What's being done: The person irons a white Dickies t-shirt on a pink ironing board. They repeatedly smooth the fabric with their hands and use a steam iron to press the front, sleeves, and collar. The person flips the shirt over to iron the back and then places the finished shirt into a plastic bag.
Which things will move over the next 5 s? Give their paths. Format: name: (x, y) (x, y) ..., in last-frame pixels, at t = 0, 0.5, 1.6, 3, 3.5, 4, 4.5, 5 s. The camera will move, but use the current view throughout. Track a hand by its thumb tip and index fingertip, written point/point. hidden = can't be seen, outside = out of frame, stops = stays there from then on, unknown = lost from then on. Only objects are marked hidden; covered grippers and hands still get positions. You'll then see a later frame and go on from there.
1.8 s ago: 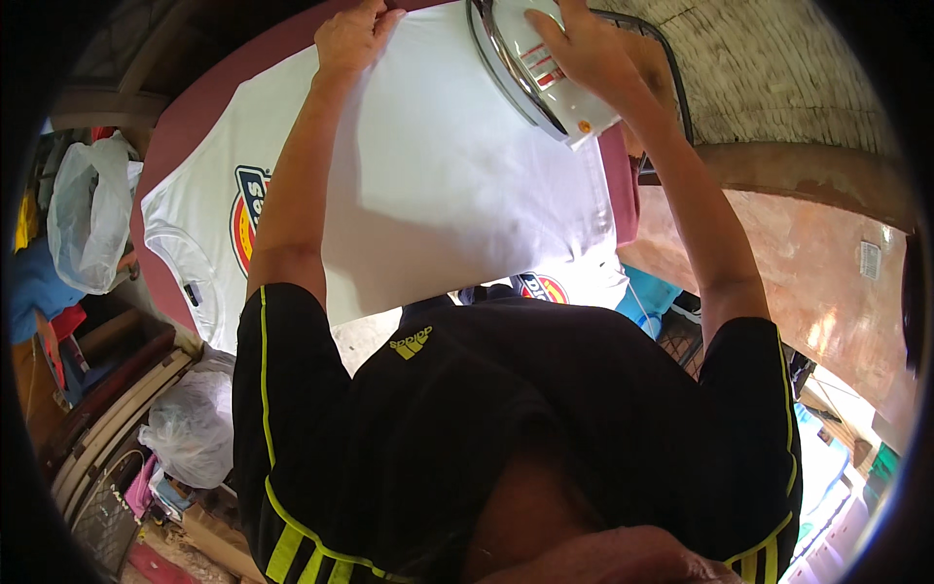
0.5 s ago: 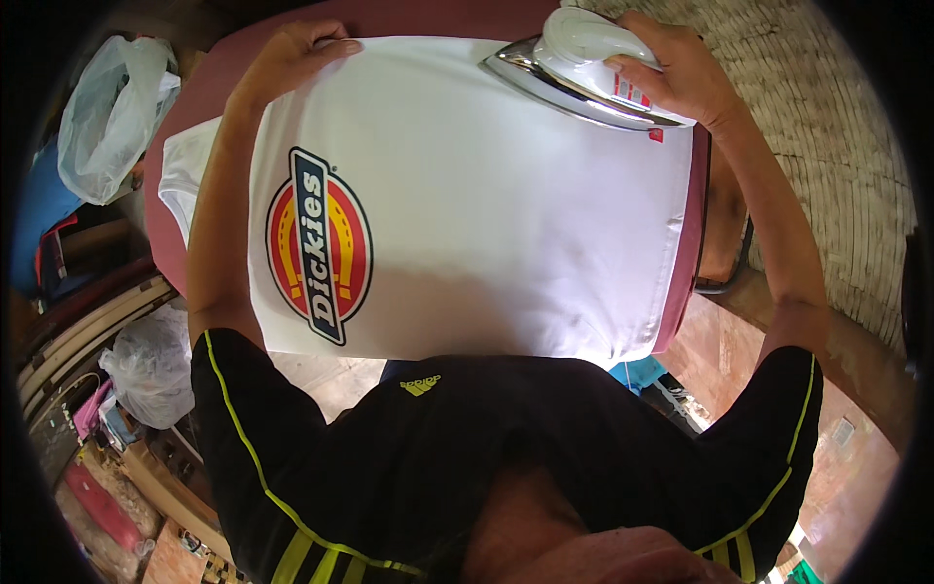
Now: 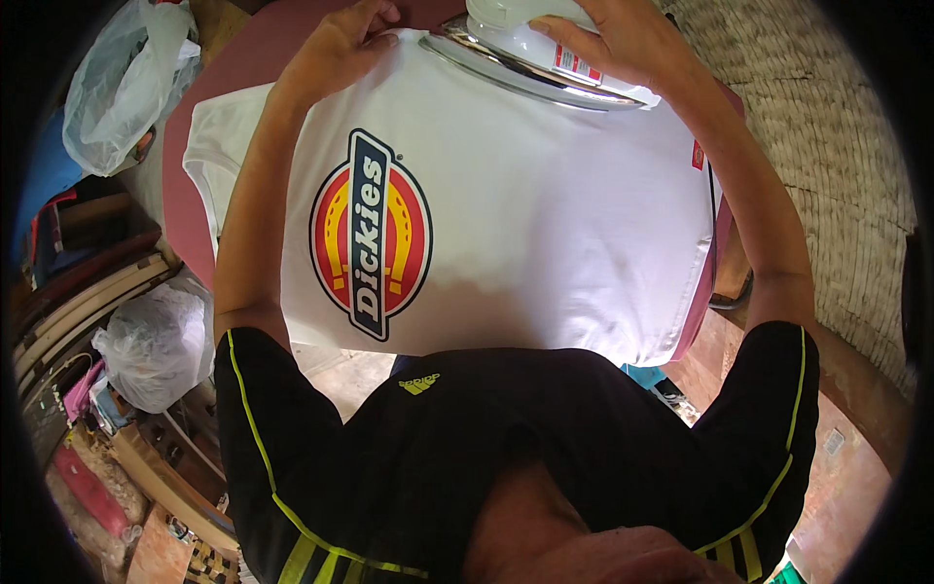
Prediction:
white and chrome clothes iron: (540, 53) (628, 61) (645, 128) (718, 157) (606, 187) (511, 50) (325, 73) (245, 104)
left hand: (391, 38)/(388, 22) (384, 33)/(380, 14) (524, 80)/(531, 36) (589, 146)/(585, 82) (466, 164)/(441, 117) (235, 86)/(215, 83) (201, 106)/(203, 116) (200, 150)/(188, 150)
right hand: (541, 27)/(564, 5) (616, 5)/outside (666, 75)/(685, 85) (752, 118)/(762, 122) (617, 148)/(627, 143) (507, 14)/outside (304, 51)/(330, 18) (189, 95)/(221, 57)

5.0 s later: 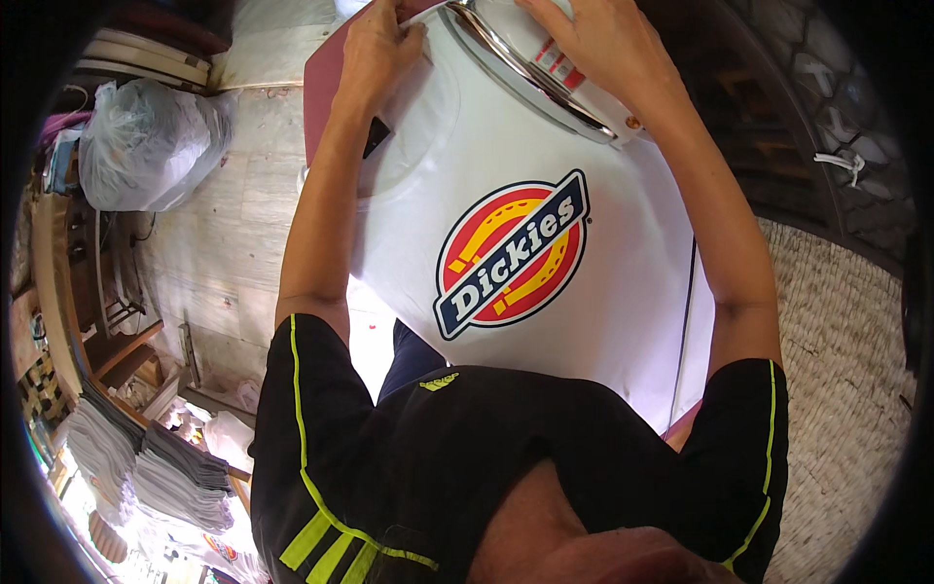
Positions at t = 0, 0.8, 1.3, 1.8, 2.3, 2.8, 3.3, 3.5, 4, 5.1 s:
white and chrome clothes iron: (543, 61) (510, 42) (505, 40) (510, 55) (491, 97) (666, 122) (768, 387) (692, 352) (650, 232) (597, 386)
left hand: (415, 25)/(405, 13) (405, 25)/(387, 21) (403, 30)/(387, 26) (372, 34)/(361, 30) (328, 162)/(317, 170) (445, 140)/(434, 109) (592, 457)/(611, 443) (531, 468)/(531, 471) (536, 313)/(559, 264) (534, 265)/(553, 226)
right hand: outside/(565, 7) outside outside (501, 19)/(525, 2) (510, 81)/(522, 51) (687, 112)/(698, 96) (821, 383)/(820, 366) (727, 338)/(732, 325) (680, 202)/(694, 208) (605, 388)/(631, 379)

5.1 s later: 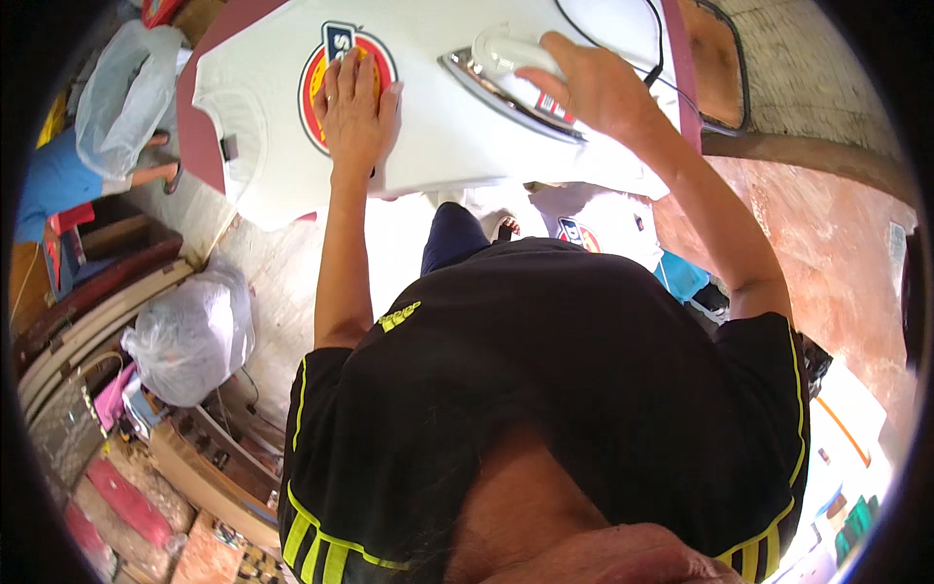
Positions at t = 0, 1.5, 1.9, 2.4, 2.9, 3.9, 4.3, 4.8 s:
white and chrome clothes iron: (522, 88) (728, 95) (717, 88) (661, 98) (619, 129) (731, 91) (731, 82) (735, 76)
left hand: (393, 86)/(370, 57) (629, 199)/(654, 173) (591, 181)/(607, 172) (508, 116)/(490, 57) (504, 117)/(485, 59) (492, 124)/(474, 68) (509, 125)/(480, 75) (499, 96)/(497, 55)
right hand: (519, 77)/(548, 56) (764, 62)/(760, 76) (743, 35)/(743, 48) (686, 81)/(699, 56) (645, 119)/(658, 103) (747, 56)/(760, 64) (746, 52)/(747, 61) (733, 101)/(735, 91)

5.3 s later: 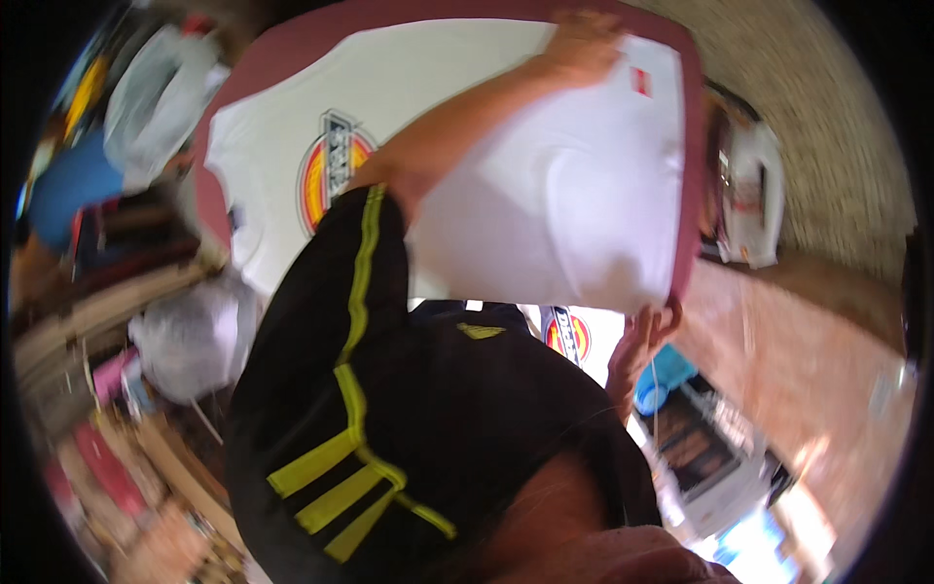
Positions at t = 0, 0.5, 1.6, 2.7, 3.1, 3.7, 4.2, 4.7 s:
white sleeveless Dickies shirt: (452, 175) (479, 192) (497, 195) (567, 221) (506, 221) (396, 200) (475, 218) (469, 232)
left hand: (627, 57)/(633, 35) (661, 44)/(663, 38) (457, 338)/(461, 334) (309, 343)/(336, 333) unknown
right hand: (647, 309)/(675, 303) (670, 328)/(672, 331) (637, 58)/(634, 36) unknown

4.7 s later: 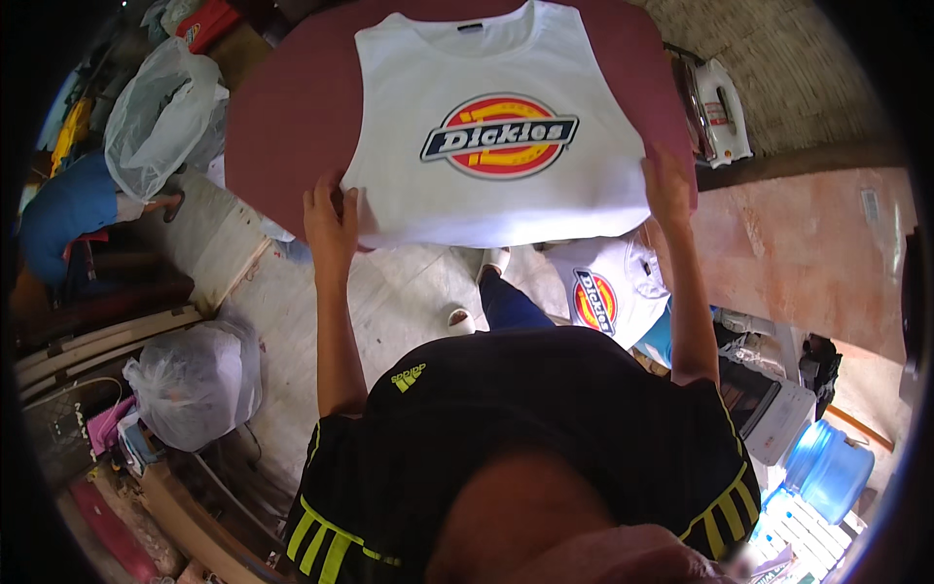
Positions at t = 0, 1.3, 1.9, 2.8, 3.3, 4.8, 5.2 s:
white and chrome clothes iron: (715, 114) (715, 114) (706, 117) (707, 150) (615, 127) (579, 71) (580, 72)
left hand: (352, 195)/(334, 177) (385, 29)/(374, 19) (582, 97)/(569, 44) (556, 47)/(554, 18) (558, 18)/(551, 14) (507, 5)/(511, 5) (363, 47)/(354, 36)
right hand: (646, 160)/(655, 144) (549, 17)/(566, 16) (693, 52)/(704, 46) (720, 119)/(714, 118) (621, 85)/(637, 74) (581, 35)/(588, 24) (588, 48)/(581, 34)

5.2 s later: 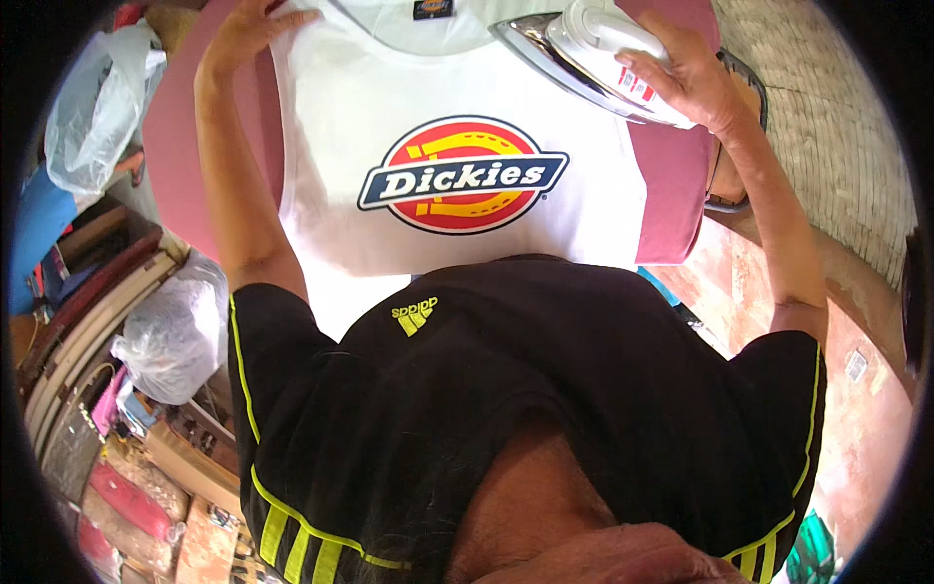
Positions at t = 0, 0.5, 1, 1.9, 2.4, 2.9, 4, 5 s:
white and chrome clothes iron: (601, 66) (504, 84) (452, 86) (363, 52) (343, 24) (324, 39) (346, 36) (291, 243)
left hand: (300, 11)/outside outside outside outside outside (285, 0)/outside (272, 6)/(274, 4) (305, 273)/(286, 272)
right hand: (624, 61)/(620, 29) (488, 50)/(501, 17) (419, 56)/(436, 18) (350, 2)/(381, 6) outside outside outside (282, 237)/(267, 212)

